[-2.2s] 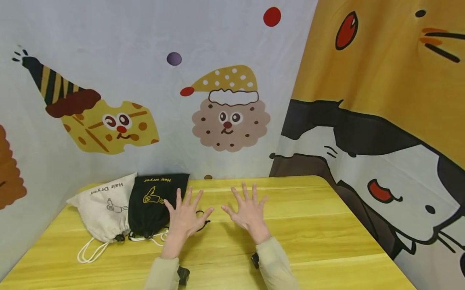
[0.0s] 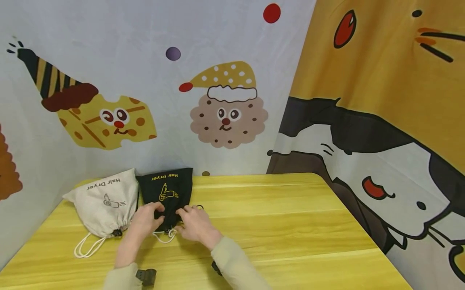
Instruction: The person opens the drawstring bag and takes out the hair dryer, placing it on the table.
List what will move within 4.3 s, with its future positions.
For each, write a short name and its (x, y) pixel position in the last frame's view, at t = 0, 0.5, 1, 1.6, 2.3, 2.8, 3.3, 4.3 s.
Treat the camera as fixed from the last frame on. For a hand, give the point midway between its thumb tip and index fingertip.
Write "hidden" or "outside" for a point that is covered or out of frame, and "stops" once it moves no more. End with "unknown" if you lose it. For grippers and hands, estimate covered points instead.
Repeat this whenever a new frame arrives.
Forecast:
black drawstring bag: (166, 196) (175, 196) (188, 196) (197, 197) (212, 197) (223, 197) stops
left hand: (163, 216) (174, 216) (187, 218) (198, 223) (211, 223) (220, 222) (217, 220) (217, 219)
right hand: (176, 221) (186, 223) (197, 224) (209, 224) (220, 226) (229, 225) (231, 225) (231, 220)

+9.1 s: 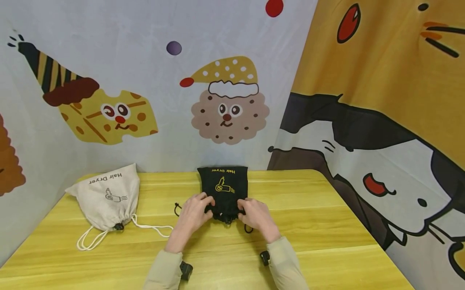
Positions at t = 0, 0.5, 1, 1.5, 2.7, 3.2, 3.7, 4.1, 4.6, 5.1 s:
right hand: (242, 214) (245, 213) (247, 212) (248, 211) (252, 211) (252, 212) (253, 213) (253, 213) (241, 222) (232, 215)

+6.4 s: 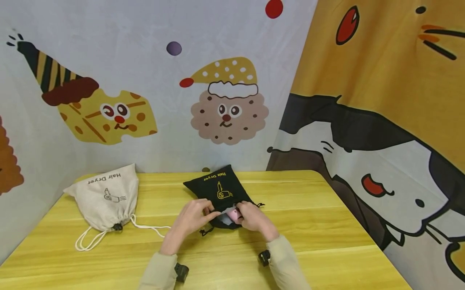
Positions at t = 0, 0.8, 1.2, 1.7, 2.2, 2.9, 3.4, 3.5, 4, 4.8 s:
pink hair dryer: (233, 214) (237, 216) (240, 217) hidden hidden (245, 217) (246, 217) (246, 217) (248, 218) (253, 219)
left hand: (217, 216) (196, 190) (191, 192) (188, 196) (187, 196) (186, 197) stops
right hand: (239, 218) (239, 220) (243, 219) (245, 218) (245, 219) (247, 219) (248, 220) (248, 220) (251, 221) (258, 221)

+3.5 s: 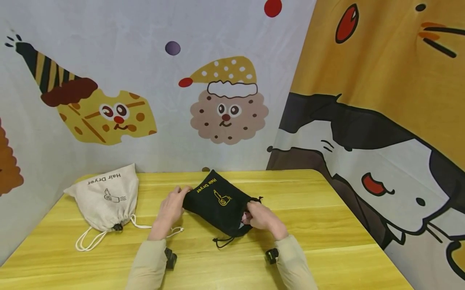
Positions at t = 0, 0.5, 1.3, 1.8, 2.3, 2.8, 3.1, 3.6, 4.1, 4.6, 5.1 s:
pink hair dryer: (246, 217) (248, 218) (253, 218) stops
left hand: (185, 198) (185, 199) (184, 199) (184, 200) (186, 201) (196, 198) (201, 204) (202, 206) (202, 210) (202, 211) unknown
right hand: (248, 220) (250, 220) (258, 220) (261, 221) (258, 223) (256, 225) (254, 225) (255, 225) (257, 223) stops

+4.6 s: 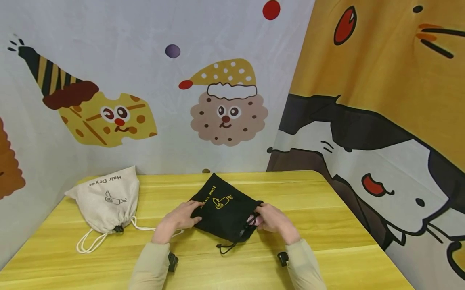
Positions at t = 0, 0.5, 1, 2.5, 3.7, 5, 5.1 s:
pink hair dryer: (254, 220) (254, 221) (252, 221) (252, 219) (251, 218) (243, 219) (243, 219)

